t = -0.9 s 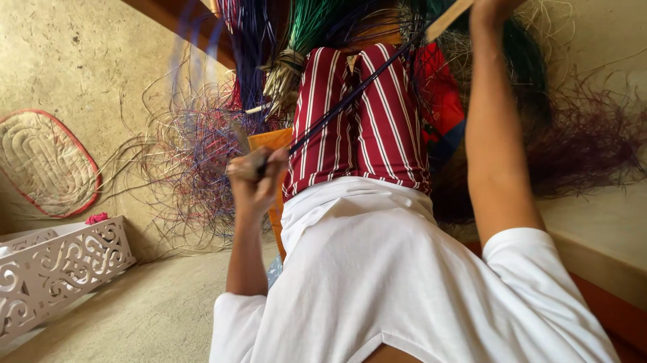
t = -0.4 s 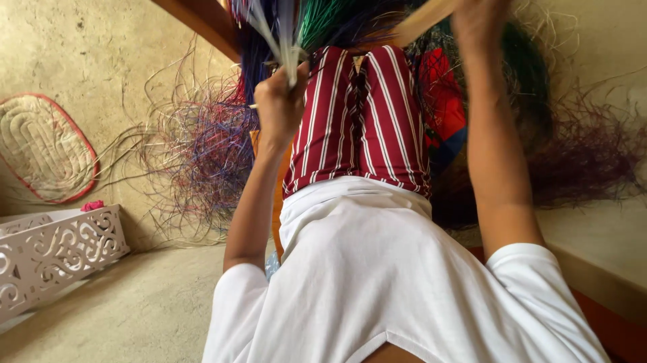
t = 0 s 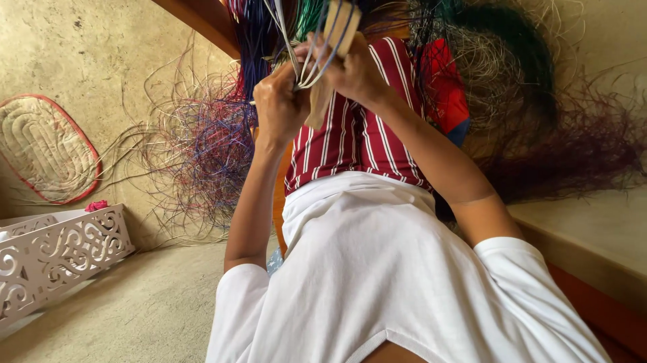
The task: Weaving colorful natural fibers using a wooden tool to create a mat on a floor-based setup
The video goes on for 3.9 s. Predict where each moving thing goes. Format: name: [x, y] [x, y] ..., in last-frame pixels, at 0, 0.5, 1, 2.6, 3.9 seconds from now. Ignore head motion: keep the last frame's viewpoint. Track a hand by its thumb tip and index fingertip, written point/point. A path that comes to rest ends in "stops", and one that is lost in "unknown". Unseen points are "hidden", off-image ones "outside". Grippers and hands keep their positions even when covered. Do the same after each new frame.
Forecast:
flat wooden weaving stick: [332, 63] [409, 46] [455, 52] [428, 38] [466, 70]
bunch of dark purple fiber strands with pale ends: [301, 79] [297, 125] [221, 157] [243, 158] [409, 109]
left hand: [304, 78]/[311, 69] [292, 125]/[292, 147] [194, 165]/[193, 173] [220, 173]/[206, 177] [408, 112]/[397, 86]
right hand: [311, 41]/[306, 49] outside outside/[498, 9] outside [451, 49]/[452, 48]

